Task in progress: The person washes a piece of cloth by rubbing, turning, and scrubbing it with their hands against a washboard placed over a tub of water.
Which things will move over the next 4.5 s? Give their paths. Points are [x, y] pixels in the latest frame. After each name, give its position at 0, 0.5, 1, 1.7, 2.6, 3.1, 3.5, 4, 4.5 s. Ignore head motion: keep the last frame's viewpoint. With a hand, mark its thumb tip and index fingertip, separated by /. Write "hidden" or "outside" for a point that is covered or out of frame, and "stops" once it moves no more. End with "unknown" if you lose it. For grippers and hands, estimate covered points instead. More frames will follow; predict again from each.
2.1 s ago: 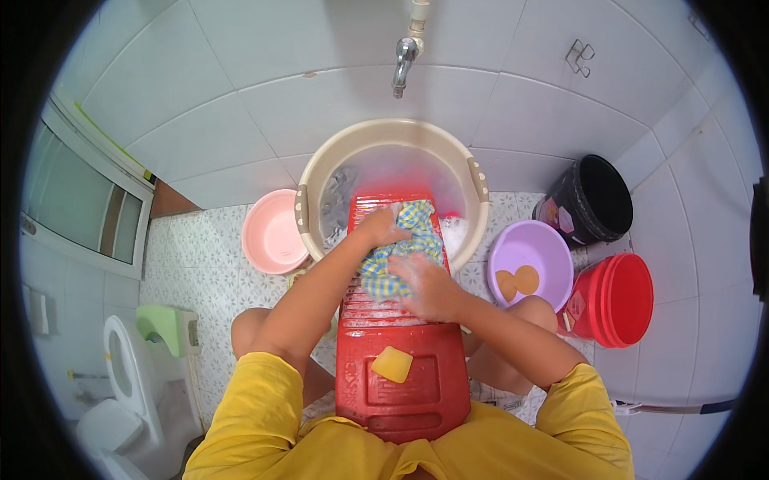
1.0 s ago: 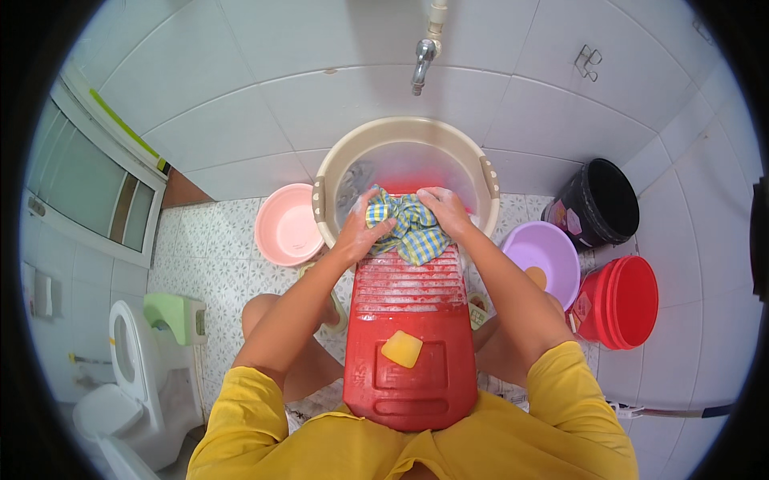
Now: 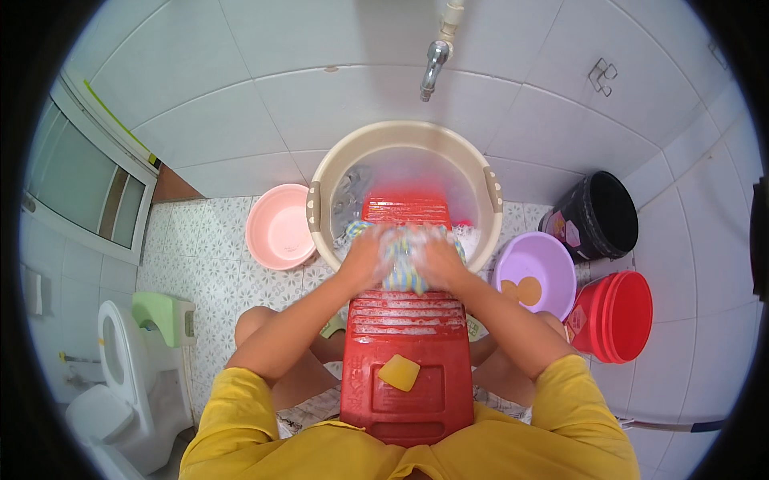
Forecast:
blue and yellow checkered cloth: [404, 254] [412, 227] [412, 263] [410, 259] [407, 224] [410, 263] [406, 235] [407, 238] [409, 264]
left hand: [392, 263]/[400, 230] [408, 225]/[392, 204] [416, 305]/[420, 249] [422, 296]/[419, 252] [412, 221]/[403, 200] [408, 294]/[411, 263] [400, 237]/[398, 223] [406, 243]/[404, 227] [401, 288]/[401, 265]
right hand: [413, 260]/[407, 245] [425, 235]/[423, 229] [424, 288]/[424, 272] [418, 286]/[422, 265] [414, 222]/[418, 211] [417, 289]/[421, 260] [409, 241]/[416, 237] [416, 243]/[419, 225] [417, 294]/[418, 267]

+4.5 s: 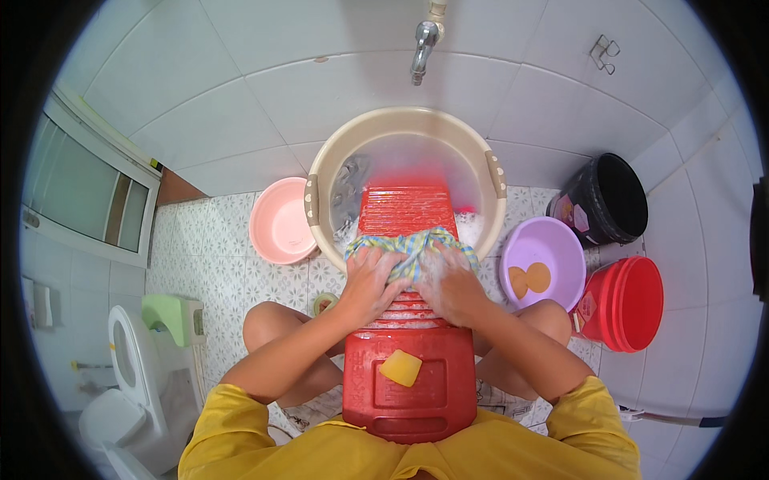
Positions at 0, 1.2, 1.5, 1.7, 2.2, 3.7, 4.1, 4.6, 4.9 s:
blue and yellow checkered cloth: [410, 254] [423, 211] [402, 190] [417, 179] [393, 256] [405, 256] [402, 217] [418, 277] [407, 223]
left hand: [402, 280]/[402, 256] [424, 227]/[430, 186] [428, 207]/[425, 166] [438, 161]/[435, 154] [386, 288]/[381, 240] [397, 254]/[397, 241] [392, 209]/[393, 198] [412, 306]/[410, 278] [416, 247]/[402, 210]
right hand: [419, 285]/[420, 256] [440, 220]/[451, 206] [450, 208]/[451, 160] [400, 229]/[407, 179] [411, 280]/[417, 249] [407, 275]/[418, 238] [398, 223]/[414, 199] [425, 268]/[431, 249] [416, 212]/[419, 192]

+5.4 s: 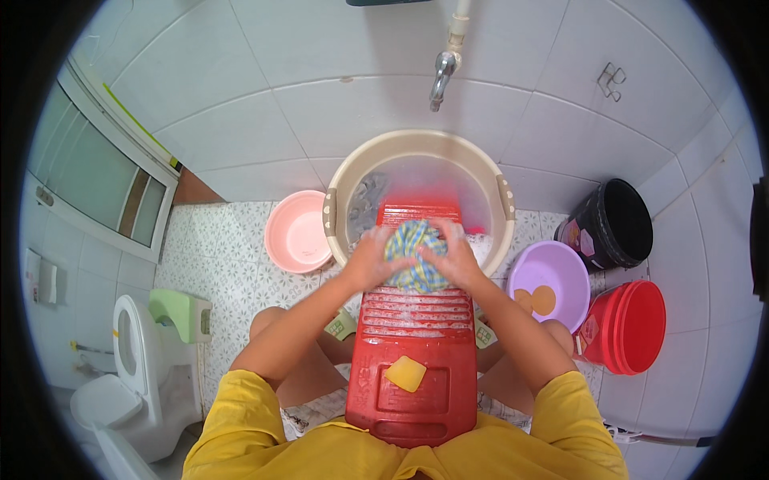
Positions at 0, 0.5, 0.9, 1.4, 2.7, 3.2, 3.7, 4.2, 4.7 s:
blue and yellow checkered cloth: [416, 254] [413, 229] [408, 258] [414, 234] [412, 238] [411, 282] [421, 246] [412, 259] [419, 293]
left hand: [413, 263]/[397, 230] [414, 234]/[404, 209] [398, 280]/[384, 270] [411, 237]/[405, 206] [411, 243]/[404, 220] [406, 292]/[403, 258] [409, 244]/[401, 226] [402, 260]/[401, 237] [410, 317]/[408, 268]
right hand: [421, 250]/[432, 233] [419, 221]/[428, 217] [426, 273]/[440, 261] [428, 232]/[428, 214] [422, 236]/[422, 218] [421, 278]/[427, 268] [430, 238]/[430, 233] [412, 247]/[420, 225] [418, 281]/[423, 267]

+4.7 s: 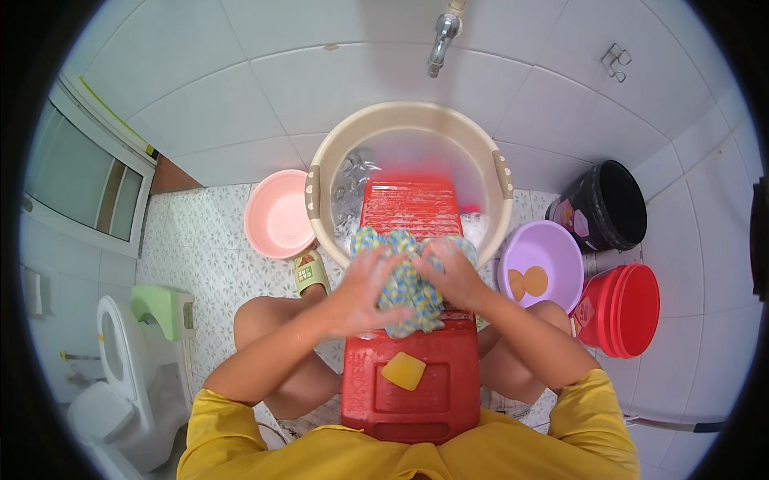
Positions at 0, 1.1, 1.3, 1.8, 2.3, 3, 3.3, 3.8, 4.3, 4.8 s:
blue and yellow checkered cloth: [411, 278] [408, 247] [404, 222] [401, 237] [400, 226] [408, 242] [404, 228] [409, 240] [422, 218] [431, 240]
left hand: [403, 306]/[399, 251] [412, 286]/[402, 248] [413, 250]/[396, 223] [394, 268]/[389, 225] [391, 261]/[382, 216] [423, 268]/[406, 252] [427, 252]/[411, 234] [398, 276]/[398, 221] [407, 239]/[398, 203] [425, 265]/[409, 227]
right hand: [410, 265]/[414, 249] [418, 257]/[426, 243] [413, 196]/[423, 180] [415, 270]/[418, 238] [413, 248]/[409, 229] [425, 261]/[430, 242] [427, 228]/[432, 208] [423, 266]/[428, 243] [444, 173]/[429, 171] [445, 240]/[452, 220]

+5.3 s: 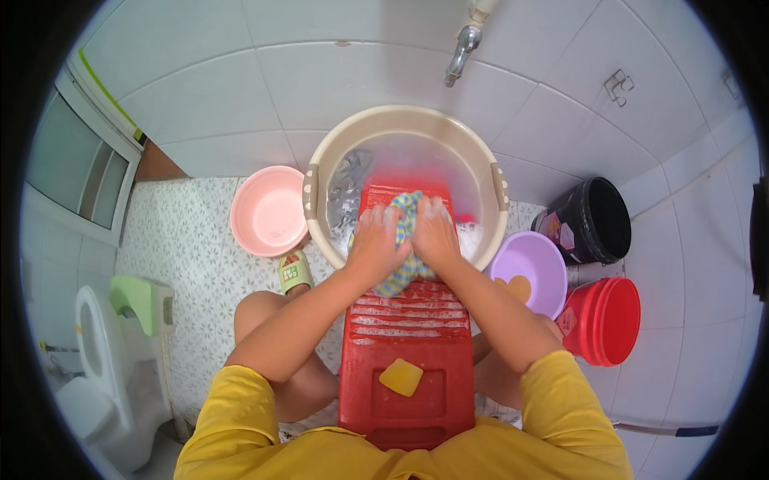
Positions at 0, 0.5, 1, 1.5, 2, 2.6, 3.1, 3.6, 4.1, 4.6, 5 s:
blue and yellow checkered cloth: [402, 240] [401, 249] [402, 248] [410, 223] [405, 235] [399, 231] [396, 230] [409, 225] [407, 226] [404, 225] [395, 228]
left hand: [408, 240]/[399, 220] [394, 250]/[395, 224] [390, 244]/[386, 203] [389, 235]/[387, 202] [390, 251]/[397, 222] [379, 235]/[377, 191] [362, 213]/[357, 194] [384, 259]/[382, 216] [360, 224]/[361, 212] [350, 232]/[354, 218] [347, 243]/[353, 228]
right hand: [414, 227]/[418, 210] [419, 273]/[410, 242] [414, 282]/[413, 251] [420, 189]/[419, 174] [415, 236]/[422, 218] [430, 237]/[430, 204] [441, 229]/[433, 194] [446, 219]/[449, 211] [455, 204]/[464, 197] [427, 236]/[434, 212] [417, 229]/[420, 195]

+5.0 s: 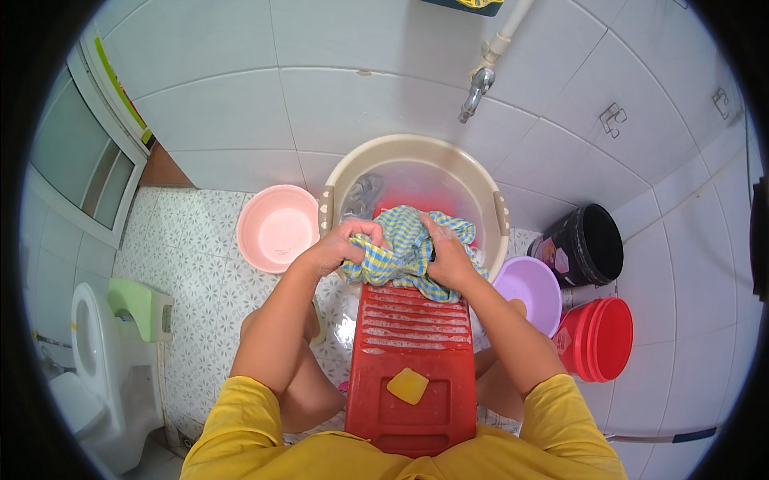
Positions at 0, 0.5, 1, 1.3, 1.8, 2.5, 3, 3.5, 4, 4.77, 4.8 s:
blue and yellow checkered cloth: [406, 250] [409, 246] [407, 245] [414, 246] [396, 234] [419, 224] [414, 220] [412, 238] [403, 245] [407, 267] [406, 267]
left hand: [363, 262]/[369, 248] [362, 255]/[373, 242] [349, 234]/[358, 219] [386, 255]/[398, 218] [377, 236]/[377, 197] [367, 242]/[375, 214] [409, 230]/[402, 192] [394, 232]/[393, 194] [401, 266]/[392, 229] [389, 268]/[386, 233] [389, 270]/[387, 234]
right hand: [425, 251]/[428, 219] [420, 255]/[428, 234] [446, 245]/[456, 239] [425, 221]/[431, 214] [380, 256]/[387, 204] [456, 179]/[441, 175] [433, 216]/[421, 204] [429, 252]/[431, 222] [416, 234]/[422, 214] [409, 287]/[415, 273] [410, 290]/[415, 275]

